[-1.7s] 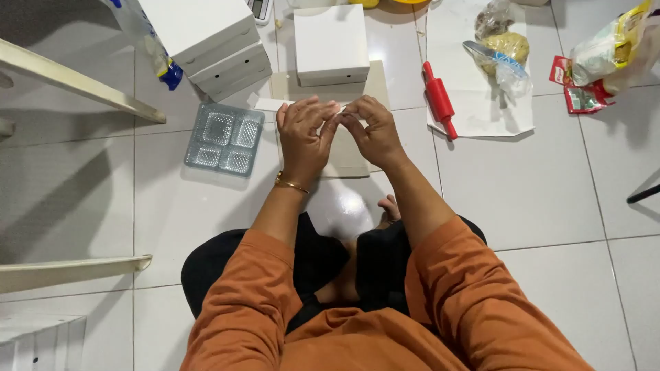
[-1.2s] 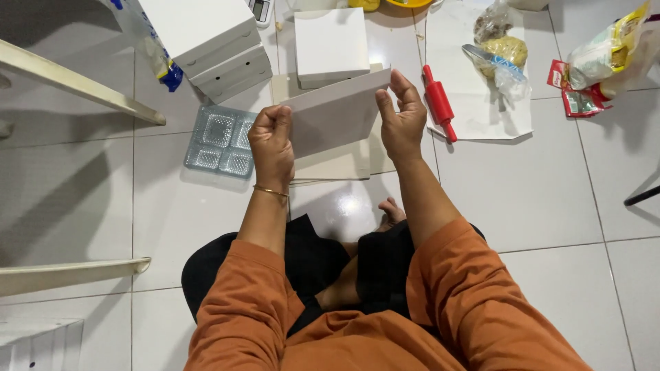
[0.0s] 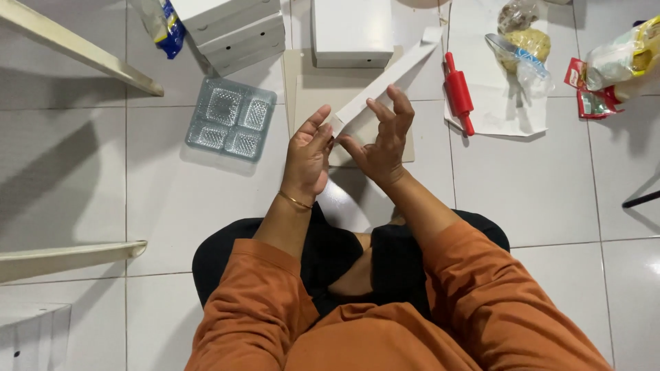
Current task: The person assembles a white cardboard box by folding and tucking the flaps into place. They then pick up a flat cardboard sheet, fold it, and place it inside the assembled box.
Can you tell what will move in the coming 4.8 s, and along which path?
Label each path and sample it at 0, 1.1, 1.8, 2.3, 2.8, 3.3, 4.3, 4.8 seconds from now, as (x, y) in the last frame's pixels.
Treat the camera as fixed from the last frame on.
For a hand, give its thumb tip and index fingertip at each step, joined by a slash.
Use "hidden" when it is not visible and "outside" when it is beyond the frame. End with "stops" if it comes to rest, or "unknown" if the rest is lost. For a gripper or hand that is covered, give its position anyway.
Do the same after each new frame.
white cardboard box blank with gray inside: (379, 91) (275, 98) (274, 93) (311, 85) (316, 94) (305, 99) (311, 83) (299, 81)
left hand: (330, 126)/(329, 109) (334, 115)/(330, 117) (346, 128)/(351, 127) (350, 139)/(348, 128) (344, 134)/(344, 133) (346, 143)/(343, 128) (345, 134)/(342, 123) (341, 128)/(346, 121)
right hand: (336, 137)/(369, 101) (345, 134)/(346, 136) (346, 132)/(353, 128) (347, 129)/(350, 134) (348, 132)/(350, 135) (345, 129)/(351, 132) (351, 126)/(351, 131) (351, 127)/(351, 128)

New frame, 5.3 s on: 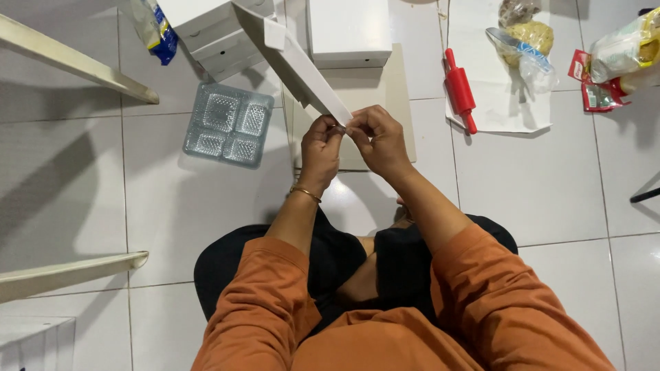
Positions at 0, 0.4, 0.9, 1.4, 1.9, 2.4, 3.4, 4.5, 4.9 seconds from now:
white cardboard box blank with gray inside: (291, 70) (285, 73) (318, 59) (328, 102) (334, 111) (331, 110) (321, 124) (332, 114) (329, 112)
left hand: (340, 127)/(344, 124) (344, 123)/(348, 122) (357, 129)/(353, 131) (323, 108)/(319, 102) (320, 106)/(323, 114) (325, 107)/(326, 112) (333, 113)/(331, 113) (317, 108)/(323, 112) (324, 111)/(326, 115)
right hand: (351, 127)/(351, 127) (352, 123)/(351, 124) (338, 120)/(374, 72) (356, 106)/(348, 107) (345, 112)/(343, 112) (349, 110)/(346, 106) (343, 104)/(344, 106) (328, 117)/(331, 101) (328, 120)/(329, 108)

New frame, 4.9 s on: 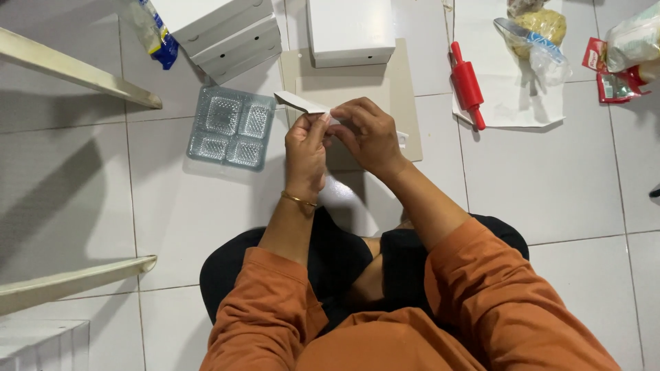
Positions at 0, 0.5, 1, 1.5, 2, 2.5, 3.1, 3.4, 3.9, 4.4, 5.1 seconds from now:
white cardboard box blank with gray inside: (332, 116) (332, 116) (315, 113) stops
left hand: (327, 115)/(329, 119) (327, 118)/(332, 119) (329, 115)/(331, 124) (330, 116)/(333, 122) (329, 115)/(332, 121) (330, 110)/(336, 115) (326, 119)/(323, 122) (313, 119)/(313, 128) (326, 121)/(330, 125) (330, 119)/(333, 121) (335, 114)/(337, 114)
right hand: (331, 125)/(332, 112) (331, 123)/(334, 115) (333, 119)/(339, 118) (334, 124)/(340, 122) (336, 124)/(341, 126) (333, 122)/(339, 111) (345, 113)/(345, 111) (337, 118)/(339, 117) (339, 116)/(339, 114) (340, 112)/(344, 113) (343, 108)/(347, 111)

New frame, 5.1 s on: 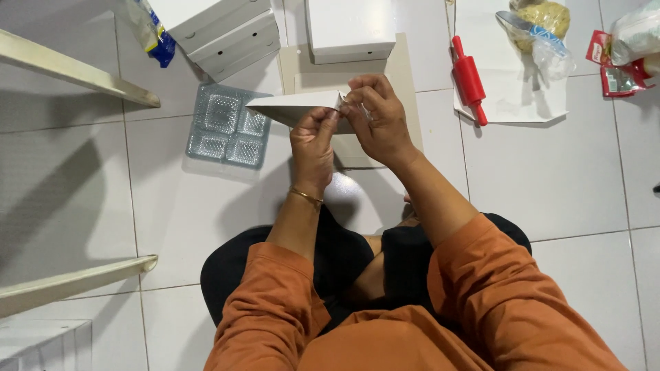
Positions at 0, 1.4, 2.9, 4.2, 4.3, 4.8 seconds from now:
white cardboard box blank with gray inside: (315, 110) (315, 132) (319, 127) stops

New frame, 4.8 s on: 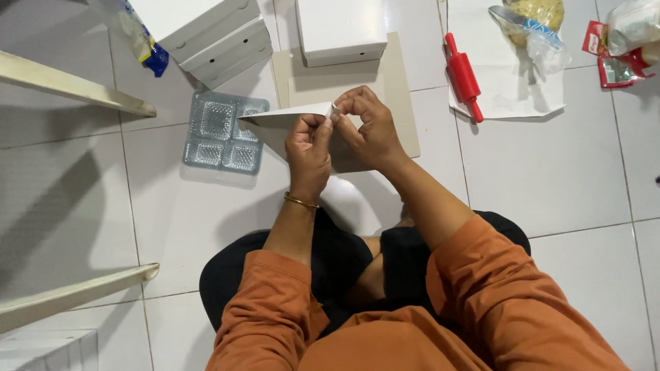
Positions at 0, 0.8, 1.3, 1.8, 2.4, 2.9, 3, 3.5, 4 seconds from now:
white cardboard box blank with gray inside: (311, 134) (308, 131) (304, 130) (302, 135) (313, 124) (319, 119) (316, 101) (293, 91) (319, 70)
left hand: (326, 121)/(328, 125) (325, 118)/(328, 117) (326, 121)/(329, 120) (323, 123)/(329, 123) (318, 120)/(323, 116) (322, 119)/(326, 122) (327, 122)/(329, 124) (276, 109)/(270, 101) (337, 124)/(340, 119)
right hand: (335, 115)/(336, 119) (333, 117)/(337, 116) (334, 124)/(340, 121) (334, 126)/(342, 120) (333, 117)/(329, 113) (329, 132)/(338, 105) (331, 141)/(338, 85) (337, 128)/(337, 107) (338, 115)/(352, 98)

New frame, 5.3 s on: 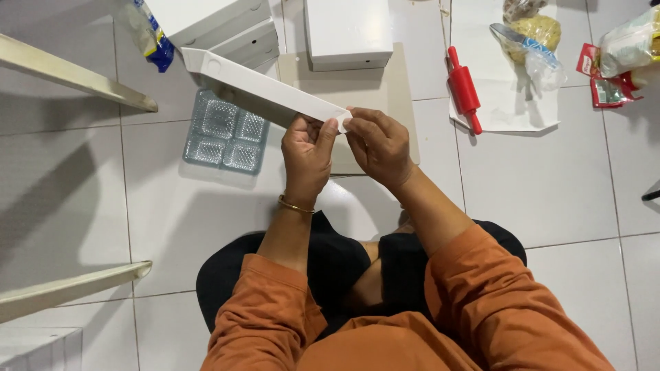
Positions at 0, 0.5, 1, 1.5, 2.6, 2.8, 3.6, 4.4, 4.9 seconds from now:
white cardboard box blank with gray inside: (268, 98) (273, 104) (266, 101) (258, 93) (299, 107) (300, 106) (297, 106) (297, 106) (300, 94)
left hand: (332, 118)/(332, 119) (319, 116)/(323, 122) (327, 114)/(331, 121) (342, 126)/(345, 132) (345, 142)/(338, 130) (346, 140)/(342, 130) (350, 141)/(342, 130) (346, 137)/(342, 131) (345, 135)/(344, 129)
right hand: (349, 123)/(344, 125) (357, 120)/(351, 130) (347, 121)/(347, 130) (345, 124)/(351, 121) (354, 135)/(355, 139) (353, 134)/(355, 138) stops

